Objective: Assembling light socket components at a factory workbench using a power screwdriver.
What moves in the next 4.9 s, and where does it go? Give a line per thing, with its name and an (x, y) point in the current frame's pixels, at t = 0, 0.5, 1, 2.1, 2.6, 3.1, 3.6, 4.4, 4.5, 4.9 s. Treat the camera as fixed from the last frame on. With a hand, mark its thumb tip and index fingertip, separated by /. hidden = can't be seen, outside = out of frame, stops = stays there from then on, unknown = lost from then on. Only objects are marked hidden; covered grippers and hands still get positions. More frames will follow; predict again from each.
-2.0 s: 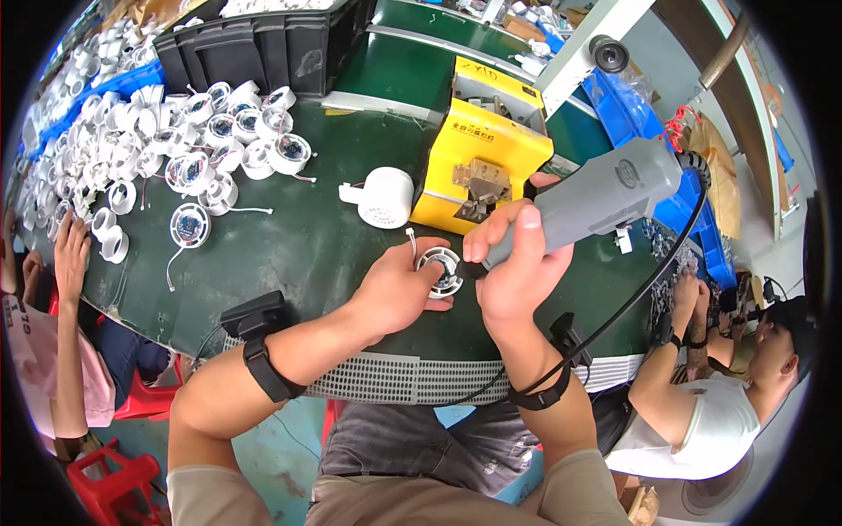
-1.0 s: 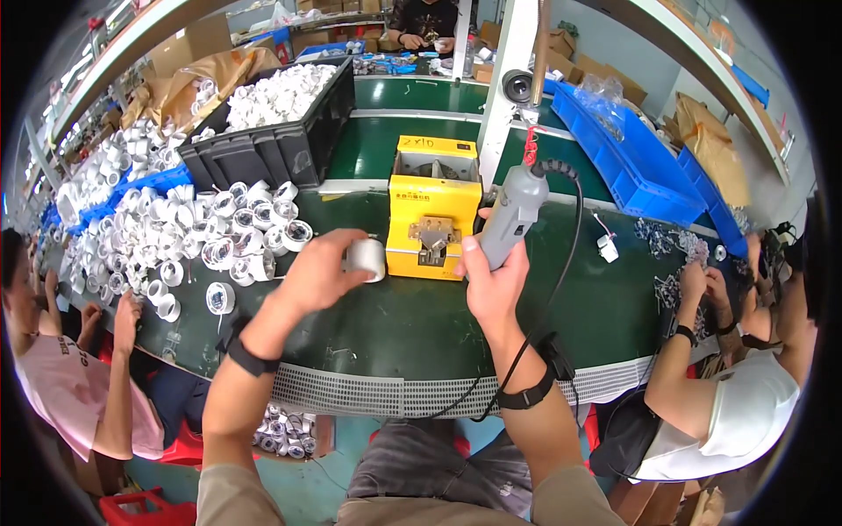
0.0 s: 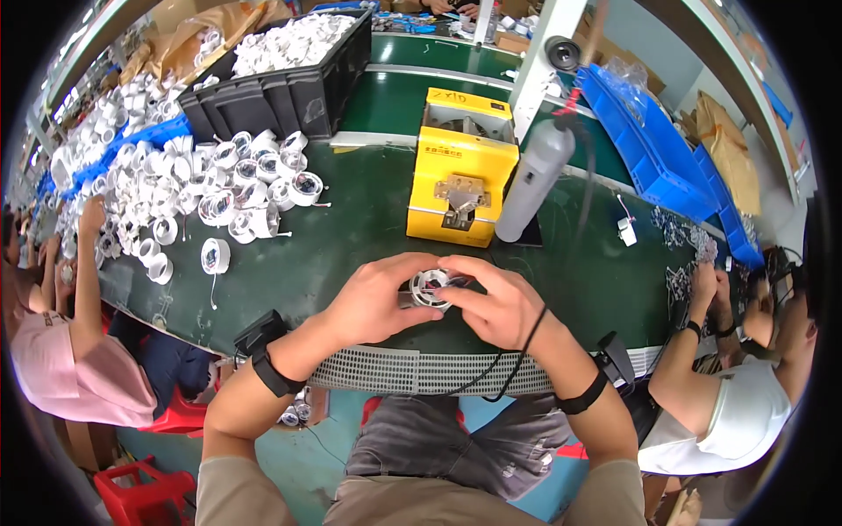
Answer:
gray power screwdriver: (533, 181) (533, 181) (533, 181) (558, 132) (550, 135) (549, 180) (525, 197) (575, 226) (592, 220) (467, 166)
white round light socket with wire: (430, 289) (435, 289) (439, 294) (438, 288) (436, 289) (434, 287) (433, 288) (382, 275) (317, 260) (218, 244)
left hand: (437, 317)/(439, 263) (443, 317)/(443, 253) (446, 320)/(449, 257) (443, 322)/(437, 298) (443, 323)/(436, 302) (441, 322)/(435, 296) (443, 323)/(432, 299) (393, 298)/(376, 274) (326, 282)/(304, 266) (294, 298)/(297, 278)
right hand: (466, 303)/(445, 287) (453, 287)/(450, 278) (450, 292)/(446, 275) (501, 131)/(523, 106) (505, 134)/(520, 113) (509, 186)/(517, 158) (491, 218)/(500, 179) (527, 236)/(537, 196) (532, 242)/(546, 206) (604, 231)/(621, 220)

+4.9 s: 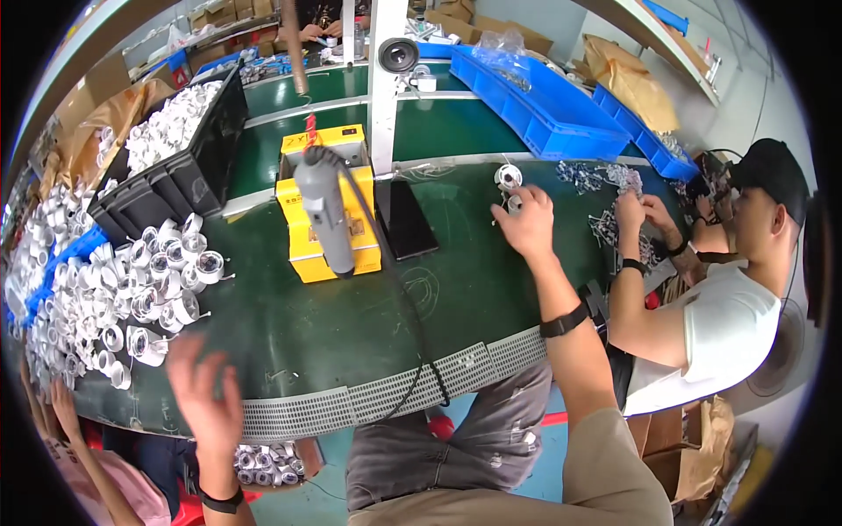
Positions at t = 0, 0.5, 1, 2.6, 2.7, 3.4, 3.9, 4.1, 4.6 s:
gray power screwdriver: (325, 210) (325, 210) (325, 210) (325, 210) (325, 210) (391, 175) (397, 137) (387, 136) (402, 207)
white round light socket with wire: (514, 204) (379, 309) (343, 322) (348, 313) (348, 314) (348, 313) (350, 307) (347, 306) (343, 305)
left hand: (223, 374)/(219, 356) (385, 307)/(392, 283) (339, 291)/(357, 297) (341, 293)/(365, 270) (340, 293)/(364, 268) (352, 305)/(357, 294) (351, 300)/(357, 290) (347, 298)/(354, 288) (343, 297)/(353, 288)
right hand: (499, 208)/(515, 191) (385, 332)/(398, 313) (378, 300)/(374, 303) (371, 317)/(366, 298) (370, 313)/(365, 294) (330, 211)/(352, 172) (338, 158)/(348, 140) (334, 163)/(342, 147) (348, 227)/(350, 204)

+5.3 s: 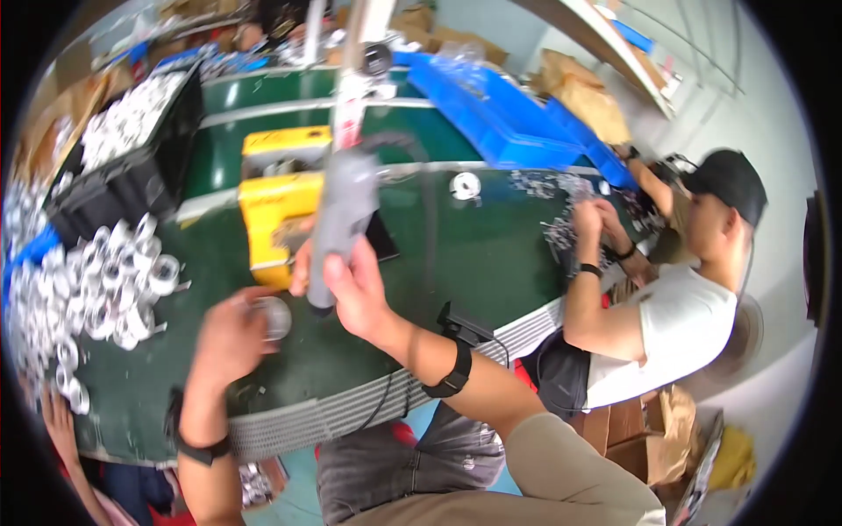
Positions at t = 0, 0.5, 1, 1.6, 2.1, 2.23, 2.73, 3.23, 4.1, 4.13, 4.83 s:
gray power screwdriver: (339, 224) (281, 216) stops
white round light socket with wire: (464, 187) (444, 182) (422, 187) (332, 319) (314, 320) (311, 322) (318, 326) (327, 324) (324, 317) (327, 319) (342, 320)
left hand: (243, 310)/(249, 295) (225, 302)/(218, 313) (296, 349)/(277, 359) (346, 343)/(322, 279) (329, 347)/(317, 289) (334, 353)/(312, 294) (336, 354)/(332, 296) (312, 324)/(324, 289) (317, 322)/(326, 282) (317, 323)/(326, 282) (349, 328)/(343, 280)
right hand: (329, 253)/(303, 222) (423, 203)/(437, 183) (421, 192)/(435, 171) (347, 303)/(331, 298) (358, 314)/(353, 315) (350, 318)/(350, 319) (354, 302)/(358, 314) (348, 312)/(357, 321) (354, 317)/(343, 304) (353, 318)/(342, 304) (344, 315)/(364, 306)

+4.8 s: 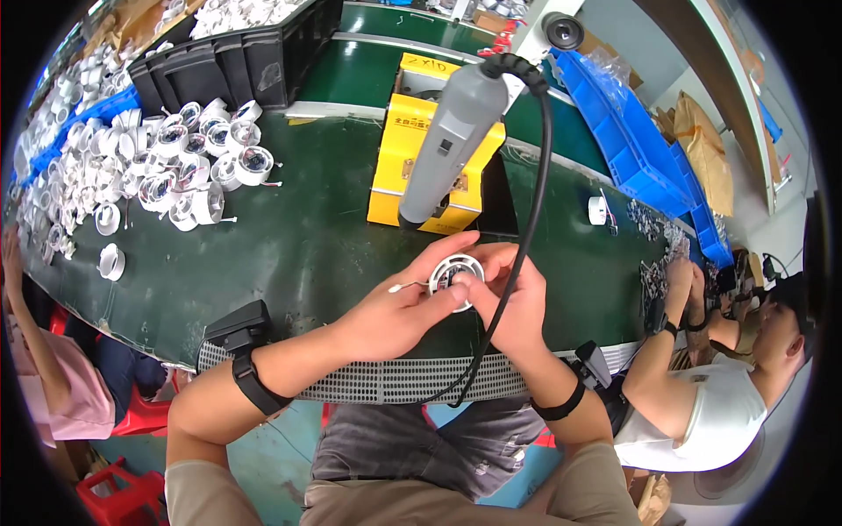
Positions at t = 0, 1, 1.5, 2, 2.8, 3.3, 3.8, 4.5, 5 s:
gray power screwdriver: (450, 145) (552, 117) (551, 136) (562, 199) (555, 193) (423, 141) stops
white round light socket with wire: (457, 281) (434, 276) (429, 273) (429, 272) (430, 270) (289, 158) stops
white round light socket with wire: (597, 210) (597, 210) (597, 210) (597, 210) (597, 210) (598, 212) (439, 270) (421, 270) (426, 261)
left hand: (464, 293)/(471, 240) (432, 272)/(440, 256) (430, 269)/(437, 254) (430, 267)/(435, 255) (433, 265)/(438, 256) (321, 189)/(308, 178) (432, 252)/(458, 248) (417, 240)/(436, 238) (418, 234)/(442, 228)
right hand: (460, 277)/(483, 276) (508, 104)/(525, 82) (503, 128)/(513, 107) (502, 200)/(514, 162) (491, 207)/(497, 172) (593, 203)/(616, 207) (436, 305)/(443, 239) (457, 281)/(464, 278) (462, 276)/(476, 249)

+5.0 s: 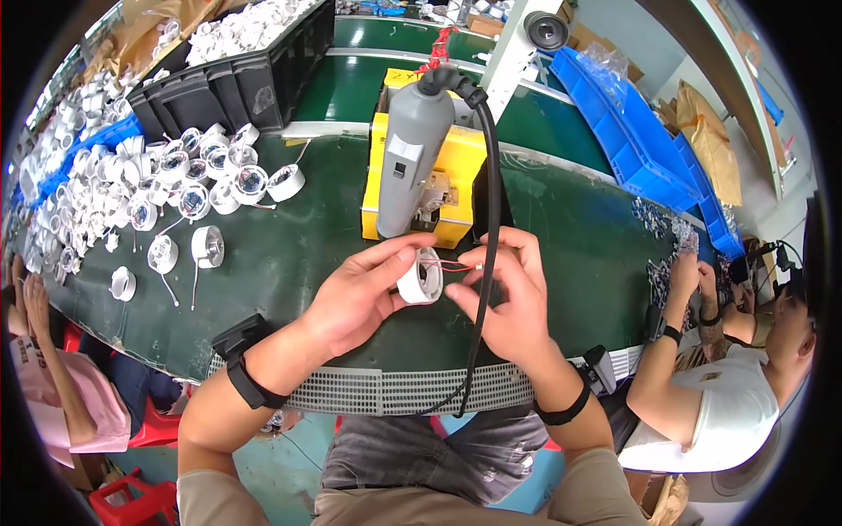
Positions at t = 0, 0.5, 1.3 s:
white round light socket with wire: (420, 275) (434, 281) (439, 285)
left hand: (409, 249)/(434, 241) (426, 280)/(443, 241) (440, 282)/(448, 255)
right hand: (456, 289)/(469, 261) (460, 287)/(462, 267) (449, 256)/(460, 226)

